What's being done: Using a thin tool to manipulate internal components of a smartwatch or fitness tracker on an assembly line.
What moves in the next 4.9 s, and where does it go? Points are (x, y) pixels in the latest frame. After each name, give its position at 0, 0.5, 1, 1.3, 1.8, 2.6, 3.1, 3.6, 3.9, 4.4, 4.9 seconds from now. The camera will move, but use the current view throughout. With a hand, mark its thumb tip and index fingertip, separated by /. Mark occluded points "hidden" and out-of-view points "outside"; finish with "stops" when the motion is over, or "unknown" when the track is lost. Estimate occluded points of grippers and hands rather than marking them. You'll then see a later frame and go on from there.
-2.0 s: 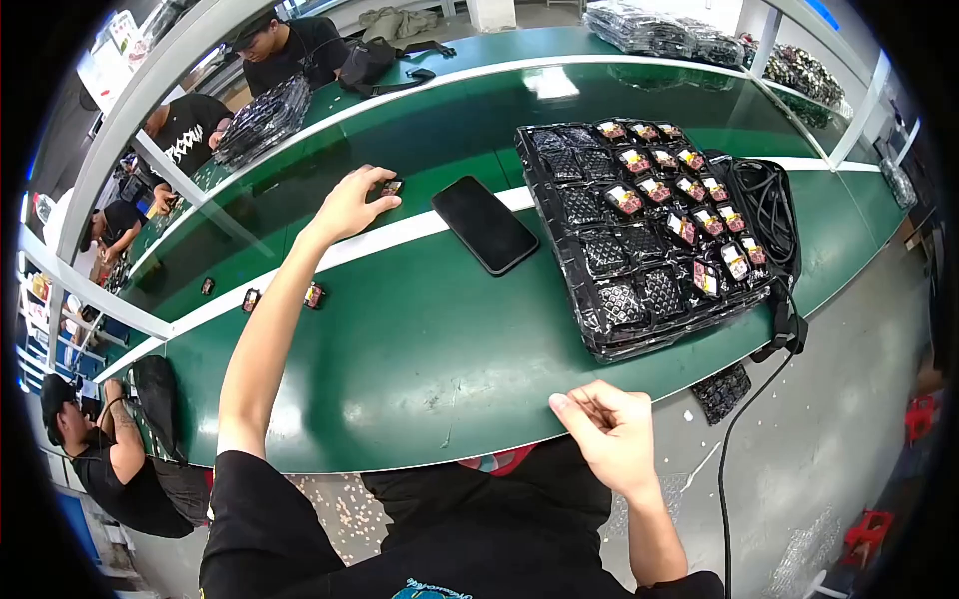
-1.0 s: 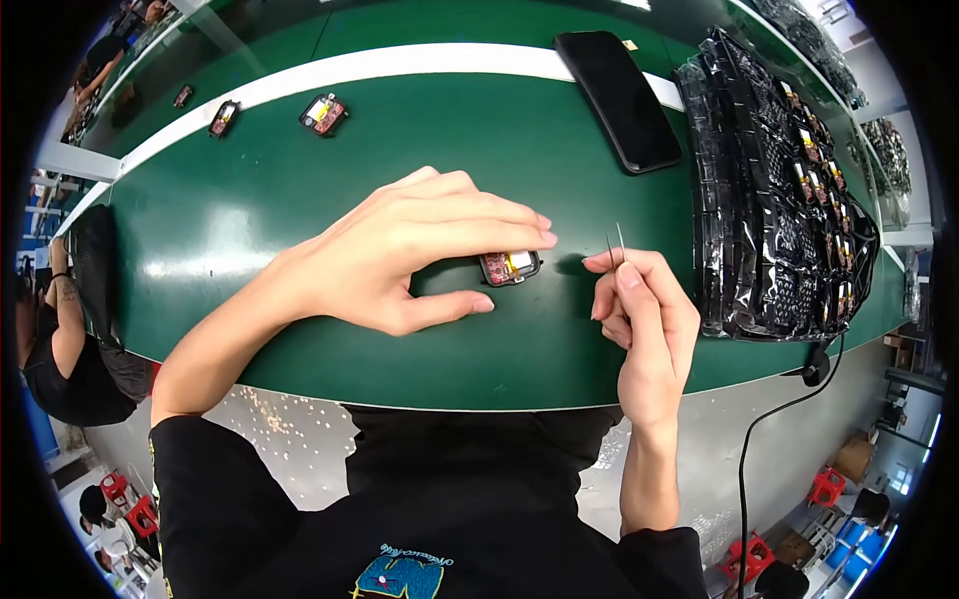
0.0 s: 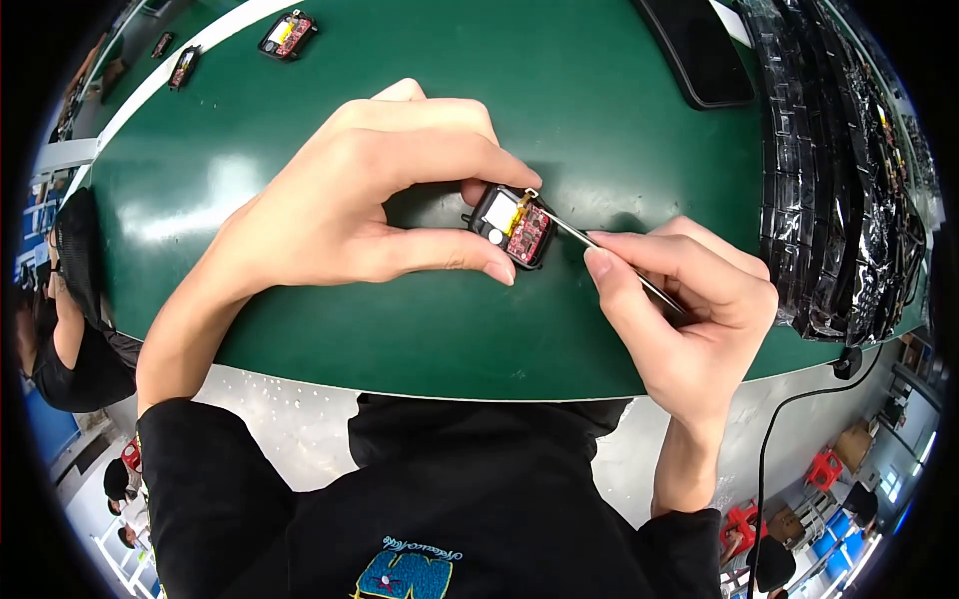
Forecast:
metal tweezers: (607, 255) (594, 248) (599, 247) (597, 249) (592, 246) (590, 258) (586, 259) (626, 243) (611, 246) (591, 227) (609, 223)
open smartwatch case with red circuit board: (512, 225) (511, 222) (510, 220) (516, 217) (504, 223) (501, 232) (493, 232) (476, 224) hidden hidden hidden
right hand: (598, 257)/(600, 239) (589, 251)/(584, 227) (586, 251)/(585, 223) (594, 250)/(596, 215) (589, 251)/(585, 224) (580, 255)/(572, 230) (583, 262)/(576, 238) (610, 237)/(620, 205) (598, 241)/(600, 213) (579, 225)/(573, 197) (594, 215)/(593, 188)

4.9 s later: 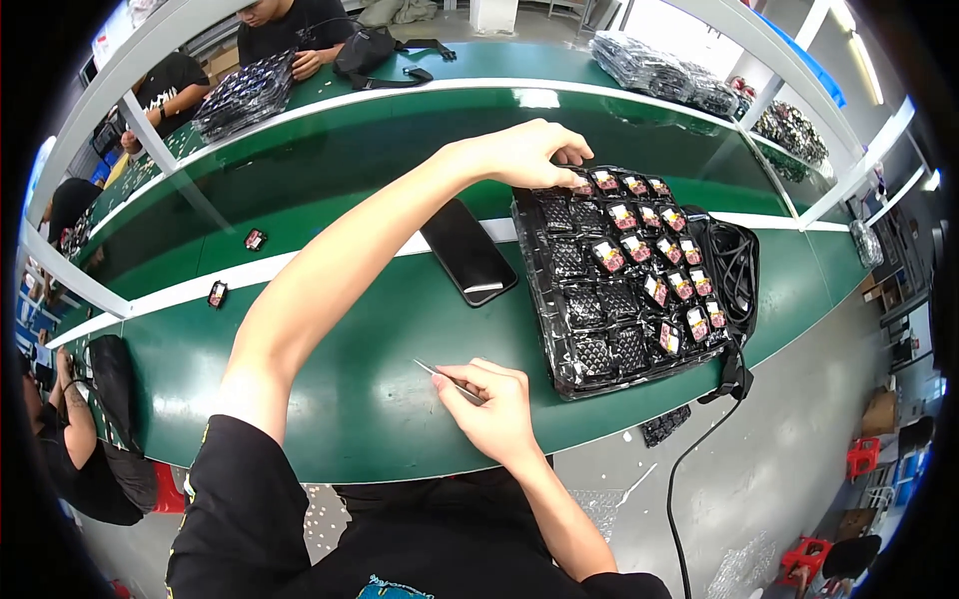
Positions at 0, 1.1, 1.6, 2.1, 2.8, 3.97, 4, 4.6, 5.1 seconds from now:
metal tweezers: (448, 380) (465, 350) (454, 357) (446, 395) (445, 392) (445, 400) (445, 400) (448, 399) (453, 375)
open smartwatch case with red circuit board: (255, 240) (355, 308) (390, 377) (399, 390) (400, 385) (393, 392) (394, 392) (400, 391) (385, 384)
left hand: (580, 184)/(585, 158) (358, 328)/(372, 287) (388, 401)/(400, 354) (394, 420)/(404, 373) (396, 416)/(403, 369) (387, 416)/(401, 379) (387, 416)/(402, 379) (395, 415)/(404, 381) (382, 407)/(386, 366)
right hand: (438, 379)/(436, 366) (470, 363)/(468, 352) (459, 368)/(459, 354) (449, 397)/(443, 385) (448, 394)/(441, 376) (436, 400)/(431, 389) (436, 399)/(431, 389) (442, 396)/(436, 384) (445, 372)/(444, 360)

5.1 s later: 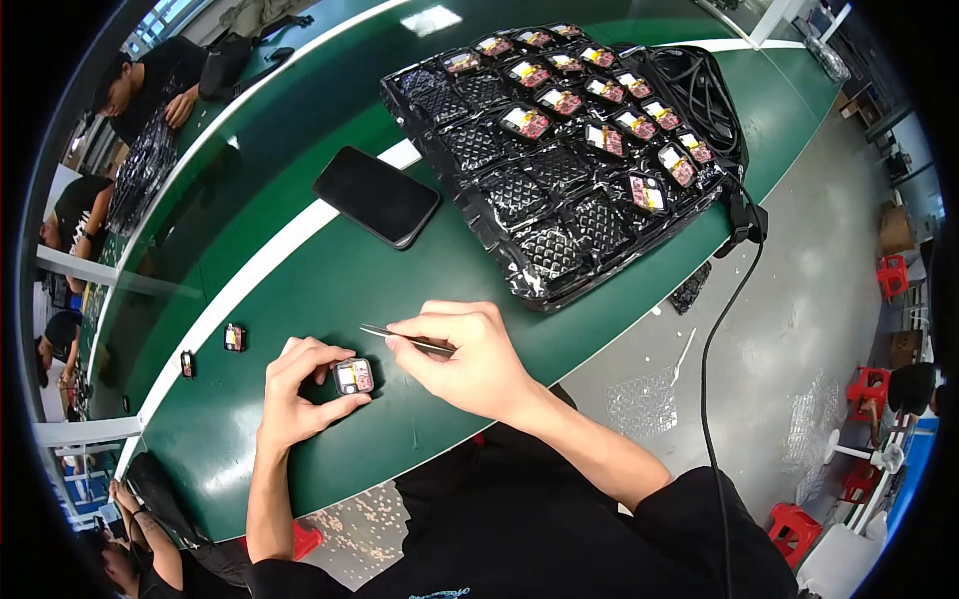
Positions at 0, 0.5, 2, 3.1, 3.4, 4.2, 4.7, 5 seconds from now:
metal tweezers: (408, 338) (398, 340) (607, 366) (666, 238) (652, 249) (614, 274) (595, 271) (592, 276)
open smartwatch case with red circuit board: (354, 376) (555, 212) (453, 298) (407, 331) (399, 337) stops
black plastic compartment tray: (551, 150) (551, 150) (551, 150) (629, 153) (586, 151) (559, 137) stops
left hand: (365, 399)/(347, 357) (545, 255)/(569, 179) (461, 341)/(470, 260) (573, 306)/(568, 203) (584, 287)/(586, 228) (444, 58)/(440, 62) (427, 55)/(430, 52) (424, 59)/(429, 56)
right hand: (398, 339)/(390, 326) (390, 344)/(385, 332) (551, 376)/(579, 354) (628, 229)/(625, 198) (624, 240)/(618, 208) (606, 266)/(598, 232) (598, 263)/(593, 223) (595, 268)/(586, 231)

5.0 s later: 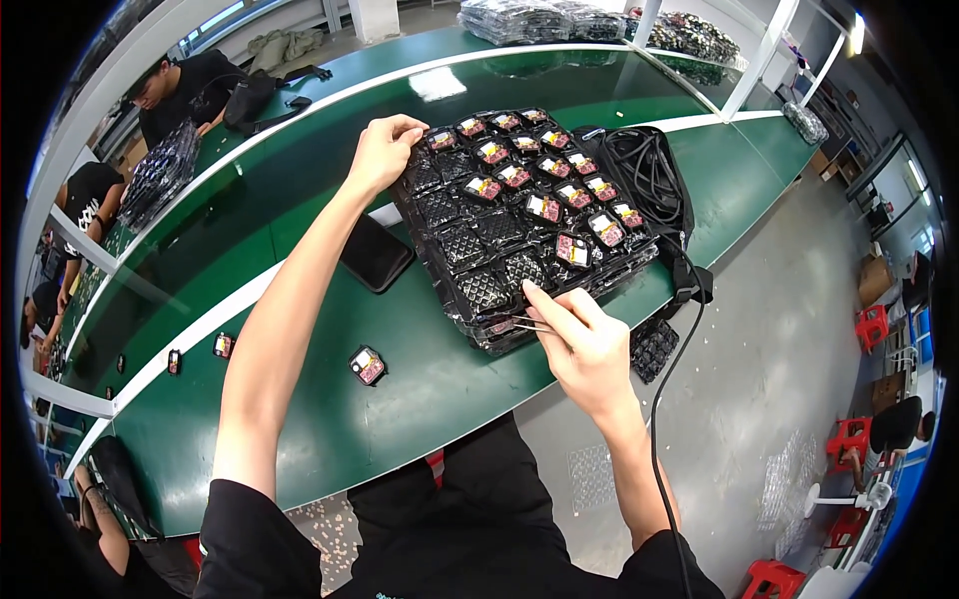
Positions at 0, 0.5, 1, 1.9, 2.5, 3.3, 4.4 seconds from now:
metal tweezers: (535, 325) (651, 311) (656, 270) (577, 327) (514, 368) (521, 375) (372, 364)
open smartwatch case with red circuit board: (367, 365) (367, 365) (367, 365) (367, 365) (448, 276) (526, 224) hidden
open smartwatch case with red circuit board: (223, 344) (223, 344) (223, 344) (223, 344) (223, 344) (223, 343) (325, 386)
left hand: (420, 131)/(425, 129) (434, 128)/(432, 143) (429, 132)/(436, 151) (375, 352)/(364, 299) (448, 307)/(451, 241) (245, 326)/(222, 303) (334, 410)/(330, 363)
right hand: (540, 319)/(530, 286) (620, 293)/(649, 265) (641, 256)/(634, 253) (568, 343)/(561, 340) (500, 363)/(496, 352) (502, 371)/(502, 368) (373, 369)/(367, 359)

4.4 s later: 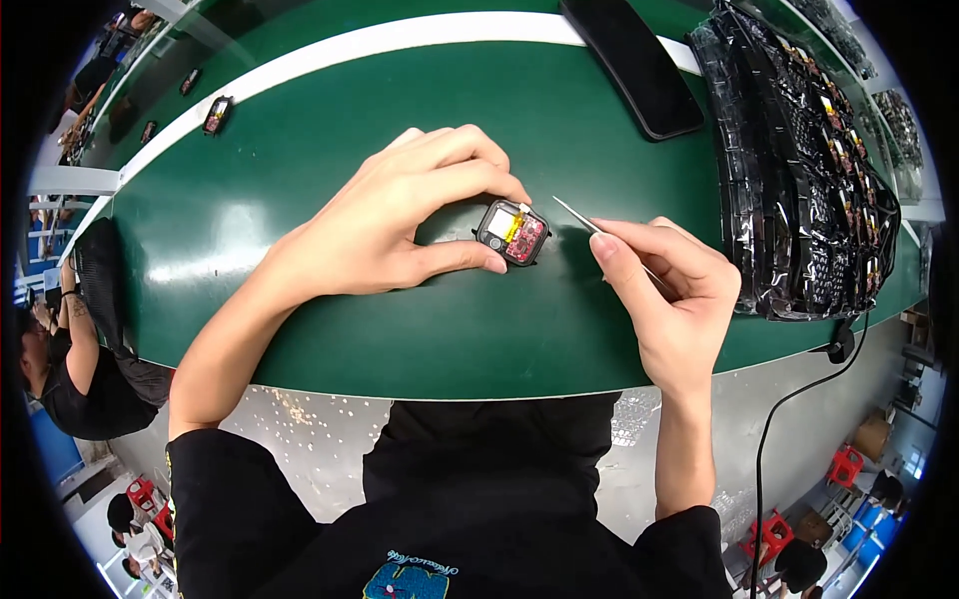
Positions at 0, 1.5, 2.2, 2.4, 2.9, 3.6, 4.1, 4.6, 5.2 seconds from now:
metal tweezers: (599, 234) (582, 251) (579, 260) (576, 261) (575, 264) (576, 266) (556, 270) (545, 269) (545, 260)
open smartwatch case with red circuit board: (512, 232) (512, 239) (505, 245) (504, 246) (502, 248) (503, 249) (499, 251) stops
left hand: (488, 266)/(526, 196) (483, 286)/(515, 205) (469, 289)/(509, 215) (475, 296)/(515, 218) (475, 300)/(500, 219) (473, 298)/(502, 220) (465, 300)/(501, 224) (476, 312)/(499, 231) (474, 308)/(500, 225)
right hand: (598, 241)/(595, 222) (585, 257)/(579, 233) (576, 264)/(569, 245) (577, 265)/(568, 247) (577, 270)/(567, 246) (575, 269)/(566, 248) (573, 279)/(567, 253) (572, 293)/(567, 261) (571, 284)/(558, 247)

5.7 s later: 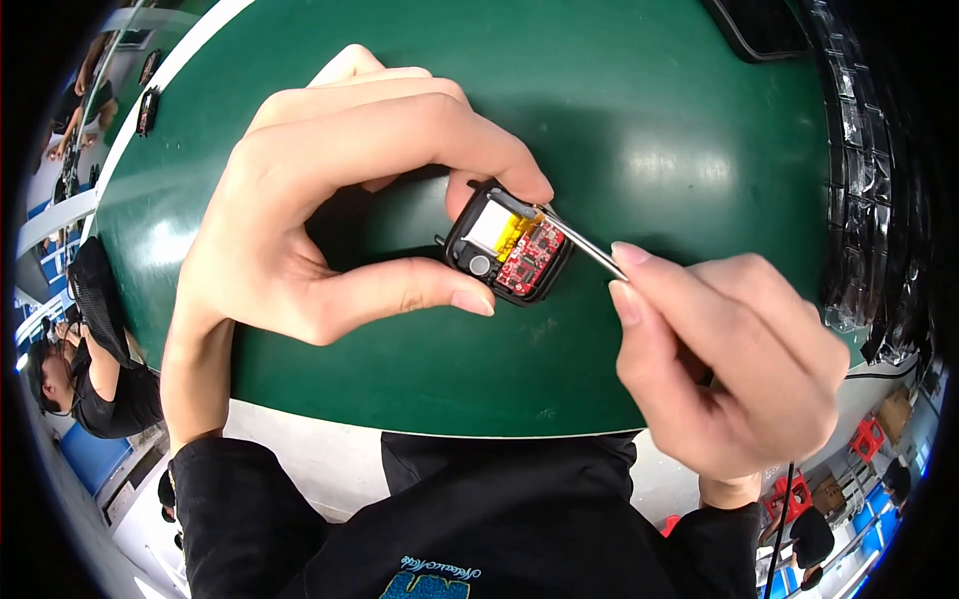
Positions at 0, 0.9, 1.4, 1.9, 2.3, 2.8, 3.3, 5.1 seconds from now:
metal tweezers: (596, 255) (649, 254) (638, 243) (628, 247) (630, 256) (627, 256) (655, 294) (689, 261)
open smartwatch case with red circuit board: (508, 243) (506, 252) (491, 279) (494, 294) (508, 299) (508, 289) (527, 276) (87, 263)
left hand: (467, 328)/(499, 188) (480, 298)/(538, 171) (461, 292)/(517, 164) (458, 283)/(512, 171) (461, 288)/(509, 180) (467, 291)/(511, 174) (461, 290)/(515, 180) (441, 141)/(495, 23)
right hand: (631, 284)/(626, 248) (652, 263)/(654, 221) (645, 254)/(632, 228) (632, 255)/(620, 232) (631, 264)/(619, 238) (636, 264)/(619, 237) (656, 304)/(660, 263) (671, 254)/(679, 223)

